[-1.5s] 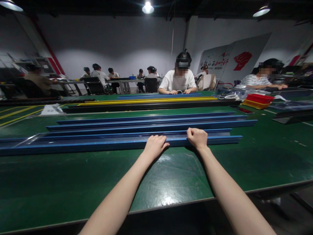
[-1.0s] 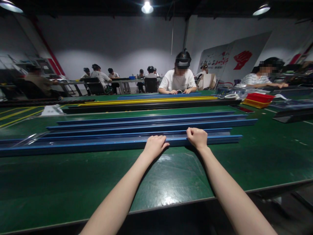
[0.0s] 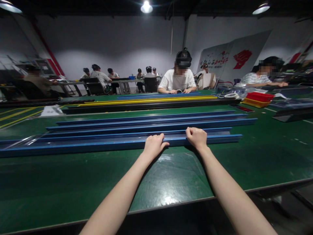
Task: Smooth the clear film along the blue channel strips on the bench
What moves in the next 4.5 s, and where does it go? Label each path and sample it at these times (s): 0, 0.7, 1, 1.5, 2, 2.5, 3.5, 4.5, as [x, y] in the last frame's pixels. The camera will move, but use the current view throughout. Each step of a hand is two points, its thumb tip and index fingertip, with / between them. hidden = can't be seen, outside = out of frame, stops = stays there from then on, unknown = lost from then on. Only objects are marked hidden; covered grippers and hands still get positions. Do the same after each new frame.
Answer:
long blue channel strip with clear film: [120, 142] [121, 143] [121, 143] [121, 142] [121, 143] [124, 142] [125, 142] [130, 142]
right hand: [188, 129]/[188, 134] [177, 131]/[179, 137] [177, 131]/[178, 137] [176, 131]/[177, 137] [176, 131]/[177, 136] [186, 130]/[187, 136] [175, 131]/[177, 137] [188, 129]/[189, 136]

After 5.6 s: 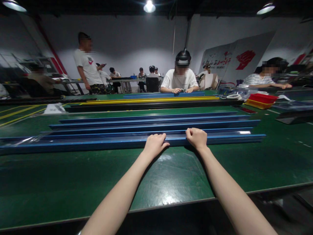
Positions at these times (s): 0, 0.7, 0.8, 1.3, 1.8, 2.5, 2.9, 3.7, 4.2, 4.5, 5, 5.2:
long blue channel strip with clear film: [132, 141] [132, 141] [132, 141] [132, 140] [132, 141] [133, 140] [133, 141] [137, 141] [137, 141] [137, 141] [139, 141] [141, 141]
right hand: [188, 129]/[189, 136] [188, 129]/[188, 136] [188, 129]/[188, 136] [180, 131]/[182, 137] [178, 132]/[179, 137] [178, 131]/[179, 136] [180, 130]/[182, 136] [185, 130]/[187, 137] [178, 132]/[180, 137] [176, 132]/[179, 137] [181, 131]/[183, 137] [186, 130]/[188, 136]

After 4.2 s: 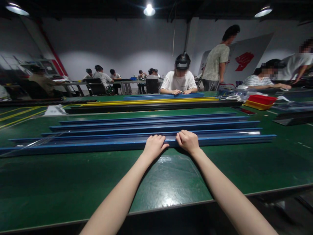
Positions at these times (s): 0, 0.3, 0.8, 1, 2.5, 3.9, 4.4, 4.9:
long blue channel strip with clear film: [137, 142] [137, 142] [139, 142] [140, 142] [144, 142] stops
right hand: [177, 134]/[180, 139] [176, 133]/[178, 138] [181, 132]/[183, 138] [186, 132]/[188, 138] [189, 131]/[190, 137] [176, 133]/[178, 139] [178, 132]/[179, 137] [186, 132]/[187, 137]

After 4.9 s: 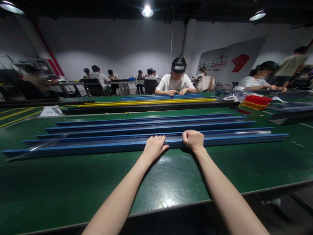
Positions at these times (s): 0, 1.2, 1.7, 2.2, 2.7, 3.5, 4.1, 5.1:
long blue channel strip with clear film: [144, 143] [152, 143] [159, 143] [159, 142] [162, 142] [165, 142] stops
right hand: [185, 132]/[186, 137] [178, 132]/[180, 137] [185, 132]/[185, 137] [185, 132]/[186, 137] stops

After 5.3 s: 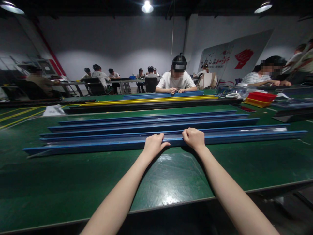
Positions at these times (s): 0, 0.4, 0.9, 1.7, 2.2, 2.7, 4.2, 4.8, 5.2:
long blue channel strip with clear film: [166, 140] [166, 140] [166, 140] [167, 140] [175, 139] [175, 139] [180, 139] stops
right hand: [185, 130]/[186, 136] [178, 132]/[179, 137] [178, 131]/[179, 137] [178, 132]/[179, 137] [189, 130]/[190, 136] [184, 130]/[186, 136] [190, 129]/[191, 136] [180, 131]/[182, 137] [181, 131]/[182, 137]

